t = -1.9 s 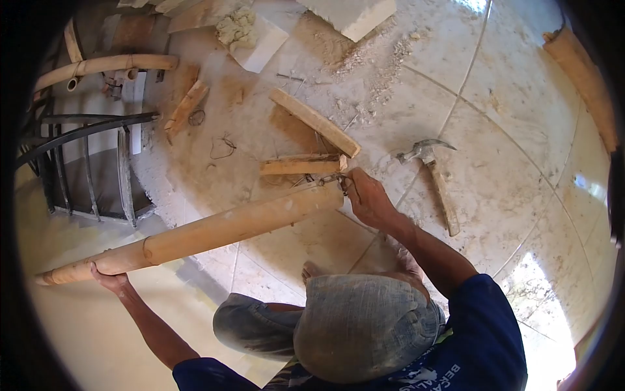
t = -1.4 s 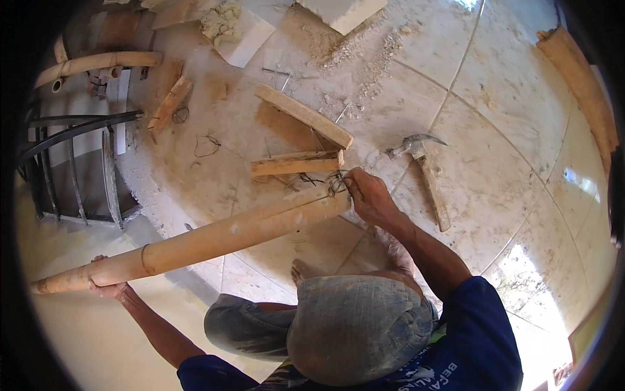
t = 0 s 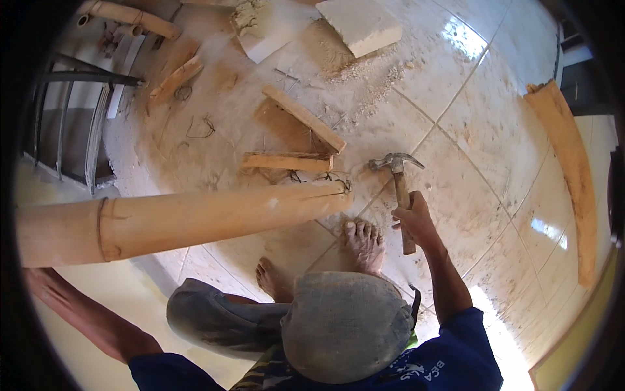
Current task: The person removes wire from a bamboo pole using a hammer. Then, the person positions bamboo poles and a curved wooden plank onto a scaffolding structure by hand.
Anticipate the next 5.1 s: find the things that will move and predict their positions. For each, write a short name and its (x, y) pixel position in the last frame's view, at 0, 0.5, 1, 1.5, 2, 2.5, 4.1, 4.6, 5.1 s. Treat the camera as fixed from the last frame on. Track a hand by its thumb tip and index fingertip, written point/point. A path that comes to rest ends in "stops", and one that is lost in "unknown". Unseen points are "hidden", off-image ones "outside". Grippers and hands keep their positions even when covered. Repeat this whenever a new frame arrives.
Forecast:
long bamboo pole: (166, 223) (150, 209) (136, 224) (142, 231) (139, 269) (139, 302) hidden (65, 239) (107, 333)
claw hammer with wooden handle: (400, 191) (394, 205) (469, 217) (442, 198) (363, 212) (309, 220) hidden (349, 201) (335, 187)
short wooden batten with nails: (287, 161) (287, 161) (287, 161) (287, 161) (287, 161) (287, 161) (287, 161) (228, 95) (194, 102)
tangled dark wire: (327, 179) (330, 194) (322, 224) (314, 217) (264, 224) (221, 229) hidden (186, 140) (122, 175)
right hand: (395, 210)/(405, 197) (386, 228)/(401, 224) (428, 246)/(447, 231) (414, 235)/(429, 221) unknown

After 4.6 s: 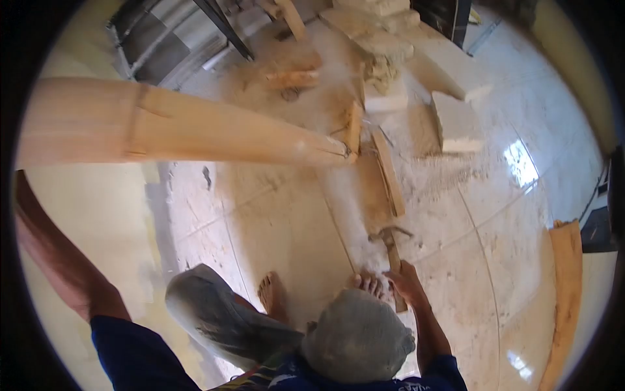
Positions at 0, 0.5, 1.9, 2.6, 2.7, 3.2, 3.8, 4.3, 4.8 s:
long bamboo pole: (156, 124) (138, 239) (204, 256) (242, 241) (249, 243) (252, 258) (251, 253) (252, 243) (256, 235)
claw hammer with wooden handle: (394, 257) (391, 241) (391, 241) (391, 241) (391, 241) (391, 241) (398, 258) (380, 245) (221, 187)
short wooden batten with nails: (353, 127) (344, 118) (290, 69) (280, 88) (281, 91) (278, 135) (268, 145) stops
tangled dark wire: (342, 144) (311, 132) (236, 78) (242, 110) (246, 117) (245, 163) (245, 177) (240, 176) (239, 173)
right hand: (386, 272)/(393, 272) (328, 212)/(305, 221) (236, 149)/(231, 154) (244, 204)/(243, 201) (250, 213)/(249, 210) (258, 272)/(260, 266) (395, 277)/(409, 258) (380, 267)/(391, 261) (241, 186)/(227, 175)

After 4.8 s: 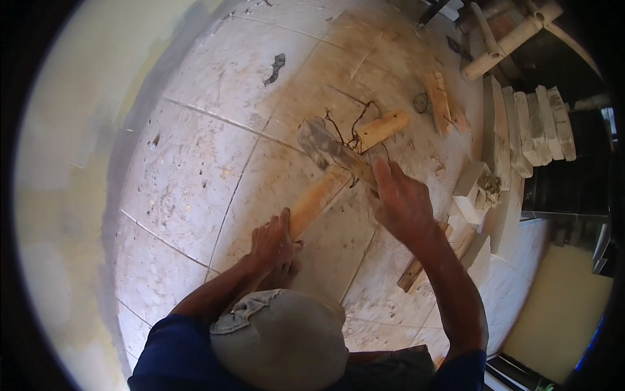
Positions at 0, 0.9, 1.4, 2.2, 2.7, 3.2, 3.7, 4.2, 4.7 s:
long bamboo pole: (301, 217) (296, 219) (304, 223) (279, 229) (280, 231) (285, 230) (285, 230) (286, 223) (276, 215)
claw hammer with wooden handle: (353, 164) (378, 132) (386, 168) (405, 200) (426, 200) (389, 188) (374, 196) (437, 176) (433, 176)
tangled dark wire: (347, 135) (353, 150) (361, 158) (341, 146) (340, 152) (343, 149) (336, 152) (336, 146) (329, 136)
left hand: (299, 244)/(284, 210) (296, 243)/(281, 217) (300, 253)/(285, 218) (276, 237)/(287, 221) (277, 241)/(292, 230) (280, 241)/(289, 224) (284, 242)/(291, 223) (285, 237)/(291, 223) (276, 228)/(285, 214)
right hand: (377, 195)/(380, 167) (384, 166)/(394, 147) (396, 200)/(405, 182) (399, 232)/(413, 223) (411, 236)/(404, 218) (377, 219)/(377, 213) (360, 226)/(360, 221) (406, 198)/(404, 197) (405, 200)/(399, 198)

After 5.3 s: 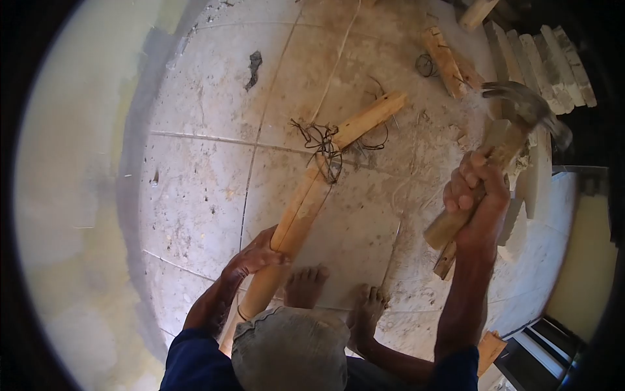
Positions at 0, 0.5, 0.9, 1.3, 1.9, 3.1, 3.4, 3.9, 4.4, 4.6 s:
long bamboo pole: (286, 239) (284, 240) (283, 236) (285, 248) (283, 245) (286, 237) (287, 236) (291, 236) (299, 242) (300, 244)
claw hammer with wooden handle: (501, 152) (495, 152) (430, 166) (374, 203) (368, 209) (364, 207) (364, 209) (369, 208) (387, 204) (393, 205)
left hand: (290, 259)/(296, 233) (288, 261)/(294, 234) (286, 258)/(291, 228) (285, 257)/(291, 228) (285, 264)/(290, 234) (284, 255)/(293, 232) (285, 252)/(295, 232) (293, 255)/(300, 233) (298, 267)/(303, 237) (299, 271)/(306, 240)
right hand: (469, 167)/(464, 165) (474, 167)/(467, 163) (417, 196)/(413, 192) (364, 234)/(366, 231) (354, 243)/(359, 242) (341, 244)/(345, 241) (337, 246)/(344, 246) (347, 247)/(352, 248) (379, 249)/(384, 245) (393, 243)/(399, 242)

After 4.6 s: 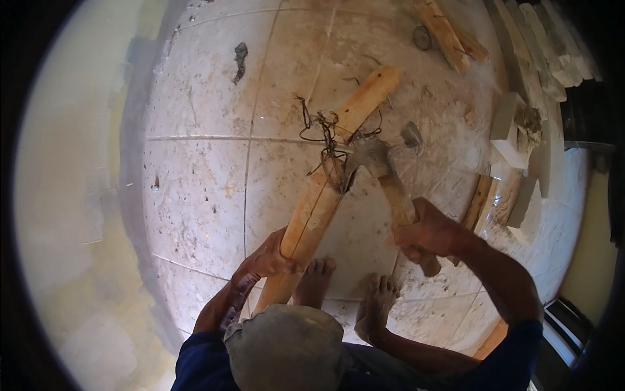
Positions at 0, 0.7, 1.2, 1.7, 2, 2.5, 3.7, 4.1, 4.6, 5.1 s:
long bamboo pole: (301, 239) (299, 238) (299, 237) (299, 235) (301, 236) (301, 238) (301, 236) (303, 237) (306, 230) (311, 224)
claw hammer with wooden handle: (394, 194) (394, 203) (391, 210) (388, 209) (388, 207) (387, 210) (376, 230) (382, 215) (395, 200) (396, 200)
tangled dark wire: (325, 134) (327, 136) (328, 137) (328, 134) (330, 132) (330, 136) (331, 138) (333, 137) (337, 132) (342, 124)
left hand: (301, 268)/(307, 234) (300, 262)/(307, 232) (299, 259)/(304, 229) (301, 260)/(306, 230) (299, 256)/(307, 229) (299, 261)/(306, 233) (299, 256)/(309, 235) (302, 257)/(313, 234) (310, 250)/(319, 224) (319, 240)/(319, 216)
right hand: (396, 236)/(403, 235) (380, 248)/(385, 248) (375, 245)/(377, 243) (363, 247)/(367, 244) (365, 253)/(370, 247) (379, 251)/(384, 250) (404, 216)/(400, 211) (407, 194)/(406, 192) (417, 178)/(414, 176) (425, 197)/(422, 192)

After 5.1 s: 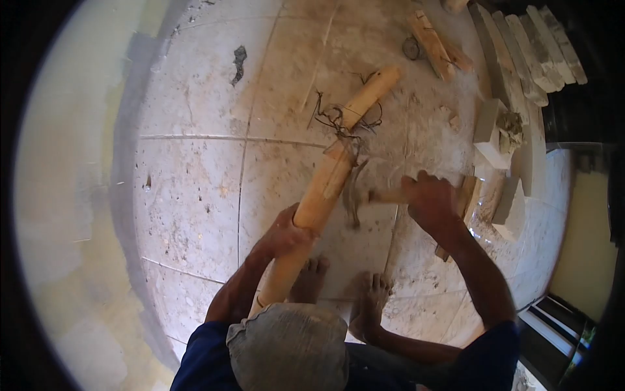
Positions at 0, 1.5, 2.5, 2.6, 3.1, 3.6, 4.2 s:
long bamboo pole: (308, 220) (310, 219) (316, 210) (316, 210) (315, 206) (317, 216) (325, 210)
claw hammer with wooden handle: (389, 196) (393, 191) (390, 191) (395, 181) (398, 173) (396, 189) (413, 181)
tangled dark wire: (338, 125) (338, 124) (342, 119) (342, 118) (341, 112) (344, 117) (356, 117)
left hand: (317, 235)/(315, 214) (317, 235)/(321, 212) (313, 225)/(322, 212) (316, 225)/(323, 211) (319, 222)/(323, 202) (327, 225)/(323, 205) (331, 224)/(327, 204)
right hand: (416, 193)/(413, 188) (415, 178)/(410, 174) (413, 176)/(410, 172) (416, 167)/(413, 163) (421, 160)/(418, 156) (417, 178)/(415, 175) (431, 168)/(429, 165)

